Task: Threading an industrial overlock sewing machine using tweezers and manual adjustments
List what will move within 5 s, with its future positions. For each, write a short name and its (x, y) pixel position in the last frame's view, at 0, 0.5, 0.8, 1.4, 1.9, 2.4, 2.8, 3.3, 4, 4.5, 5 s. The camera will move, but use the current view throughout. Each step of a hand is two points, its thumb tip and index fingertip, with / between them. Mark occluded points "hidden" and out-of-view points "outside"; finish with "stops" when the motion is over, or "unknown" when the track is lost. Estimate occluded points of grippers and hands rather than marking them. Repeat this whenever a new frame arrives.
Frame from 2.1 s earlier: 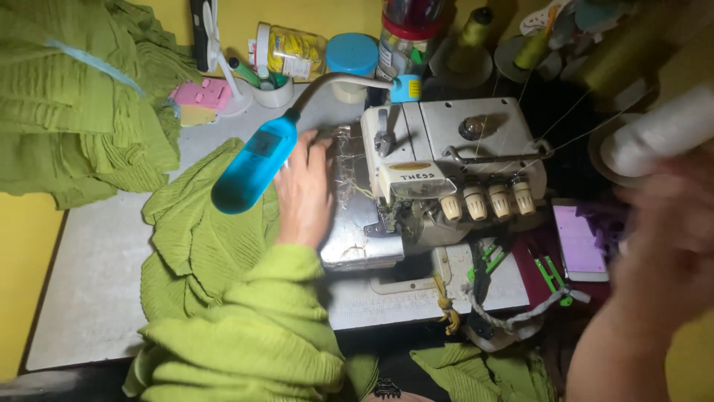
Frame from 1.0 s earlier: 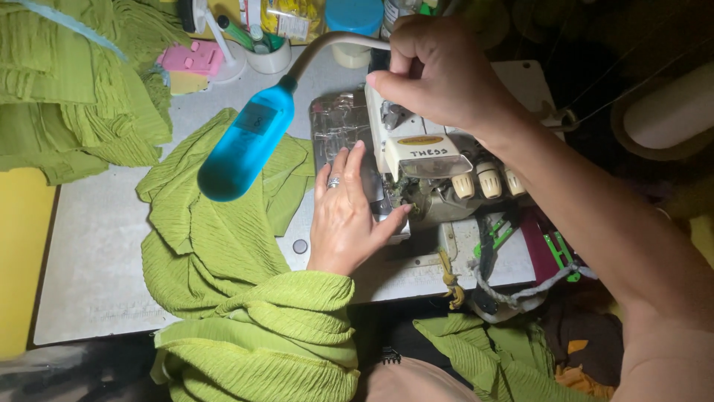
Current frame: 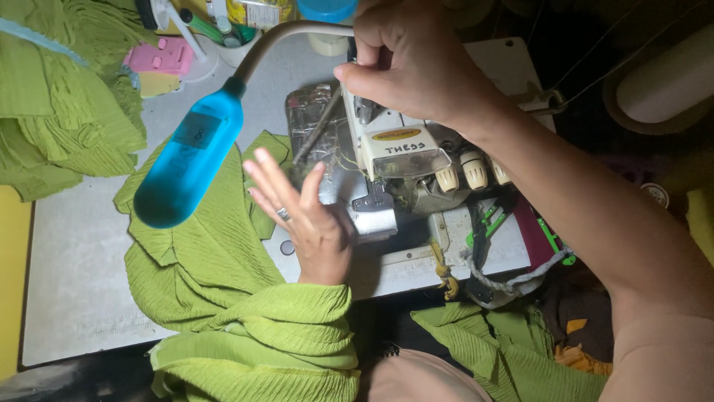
metal tweezers: hidden hidden hidden hidden hidden hidden hidden (563, 232) (411, 266) (403, 305) (396, 346)
left hand: (322, 195)/(326, 159) (332, 186)/(346, 178) (276, 190)/(287, 177) (374, 182)/(366, 170) (315, 179)/(309, 161) (369, 188)/(362, 189) (362, 197)/(361, 197) (303, 206)/(301, 198) (328, 210)/(324, 213) (278, 224)/(281, 211) (365, 220)/(364, 190)
right hand: (339, 67)/(387, 74) (339, 62)/(375, 73) (399, 26)/(418, 47) (502, 193)/(509, 193) (514, 183)/(513, 198) (493, 188)/(496, 191) (512, 187)/(514, 196) (604, 220)/(607, 223) (417, 276)/(404, 273) (374, 225)/(370, 224) (397, 352)/(394, 345)

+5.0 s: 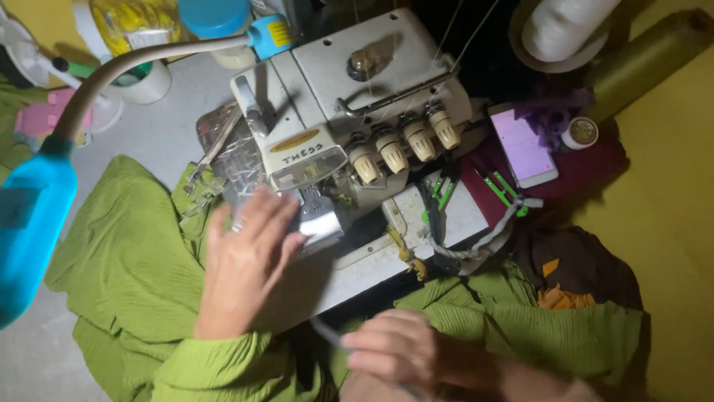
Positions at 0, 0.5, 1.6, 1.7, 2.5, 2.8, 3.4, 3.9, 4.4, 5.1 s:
metal tweezers: (355, 352) (397, 234) (481, 297) (469, 281) (388, 209) (394, 228) (397, 210) (382, 214) (380, 216) (369, 228)
left hand: (297, 231)/(288, 201) (297, 192)/(280, 193) (287, 215)/(280, 180) (290, 218)/(268, 181) (281, 218)/(258, 185) stops
right hand: (357, 358)/(353, 351) (383, 224)/(390, 224) (519, 304)/(452, 274) (470, 271)/(433, 265) (372, 206)/(367, 201) (377, 225)/(375, 214) (379, 208)/(373, 196) (364, 207)/(360, 199) (359, 207)/(360, 199) (351, 218)/(350, 213)

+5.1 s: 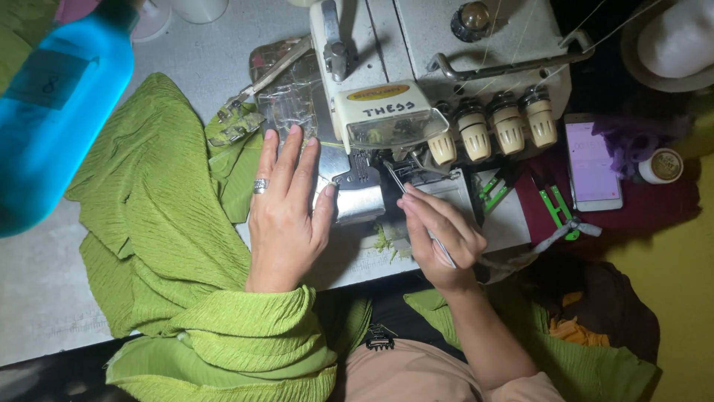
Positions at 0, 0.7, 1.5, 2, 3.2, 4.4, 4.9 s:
metal tweezers: (422, 218) (475, 269) (451, 204) (450, 210) (457, 239) (453, 222) (459, 229)
left hand: (329, 184)/(315, 142) (400, 244)/(381, 205) (349, 183)/(339, 143) (349, 184)/(340, 144) (345, 182)/(324, 137) (347, 184)/(323, 145) (347, 185)/(324, 145)
right hand: (402, 201)/(406, 195) (445, 254)/(446, 247) (423, 198)/(430, 196) (420, 198)/(429, 195) (431, 222)/(429, 217) (433, 210)/(432, 205) (441, 211)/(437, 206)

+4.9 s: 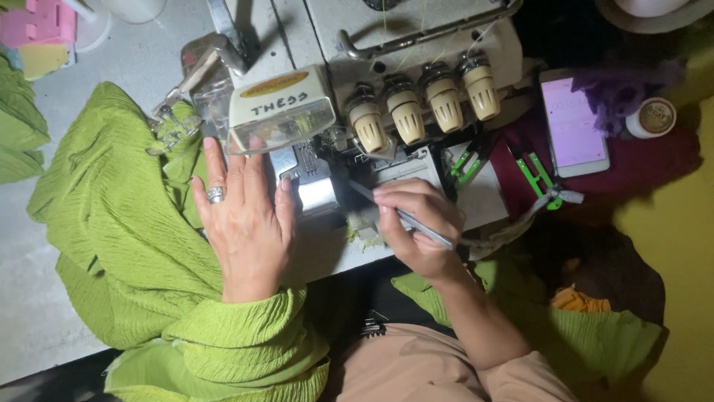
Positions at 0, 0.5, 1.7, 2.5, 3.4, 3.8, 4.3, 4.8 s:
metal tweezers: (404, 217) (394, 208) (403, 222) (402, 199) (385, 206) (380, 192) (415, 232) (380, 258)
left hand: (286, 180)/(257, 140) (288, 178)/(258, 137) (286, 181)/(257, 140) (285, 180)/(256, 137) (283, 184)/(253, 140) (350, 284)/(352, 263) (377, 265)/(348, 223) (368, 268)/(350, 230)
right hand: (384, 199)/(378, 195) (371, 200)/(368, 194) (374, 216)/(374, 209) (382, 197)/(385, 194) (376, 201)/(374, 201) (353, 190)/(356, 184) (406, 231)/(406, 226) (366, 246)/(368, 251)

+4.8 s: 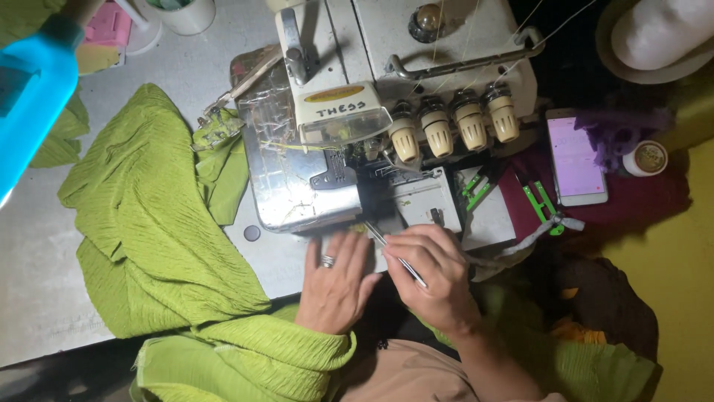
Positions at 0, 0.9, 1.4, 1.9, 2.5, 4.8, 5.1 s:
metal tweezers: (397, 257) (398, 289) (391, 253) (453, 227) (440, 225) hidden hidden
left hand: (378, 273)/(363, 236) (362, 264)/(366, 238) (360, 272)/(359, 249) (263, 240)/(246, 216) (286, 181)/(267, 141) (279, 139)/(263, 134) (280, 141)/(273, 148)
right hand: (385, 246)/(386, 249) (380, 263)/(382, 266) (376, 231)/(379, 240) (445, 228)/(442, 213) (443, 226)/(447, 218) unknown

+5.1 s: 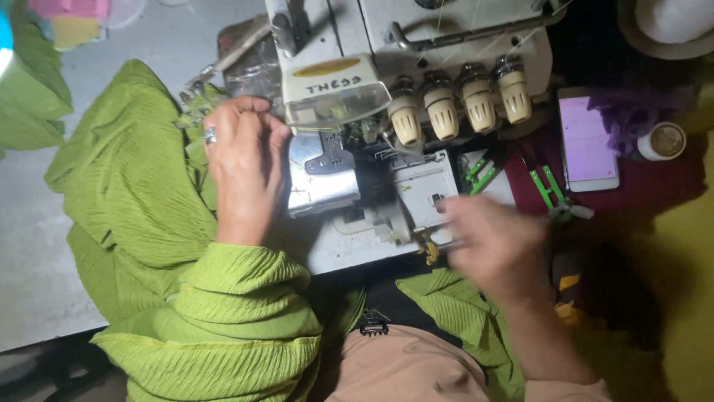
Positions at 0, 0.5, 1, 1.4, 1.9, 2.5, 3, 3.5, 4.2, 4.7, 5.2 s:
metal tweezers: hidden (354, 225) (499, 254) (428, 212) (432, 206) (412, 188) (438, 186) (412, 177) (422, 165) (410, 185) (414, 176)
shiny metal cloth plate: (292, 140) (287, 135) (212, 103) (197, 105) stops
left hand: (281, 124)/(273, 132) (251, 166)/(235, 108) (132, 129)/(125, 121) (281, 149)/(257, 120) (273, 104)/(281, 105) (273, 147)/(261, 149) (370, 205)/(362, 198) (321, 196)/(322, 187) (298, 172)/(302, 157) (292, 161)/(296, 166) (288, 176)/(289, 168)
right hand: (462, 222)/(451, 210) (349, 210)/(359, 214) (511, 260)/(476, 197) (402, 207)/(404, 202) (405, 201)/(412, 196) (379, 184)/(392, 175) (418, 186)/(434, 184) (389, 173)/(406, 167) (405, 168)/(417, 165) (386, 180)/(400, 175) (390, 177)/(401, 168)

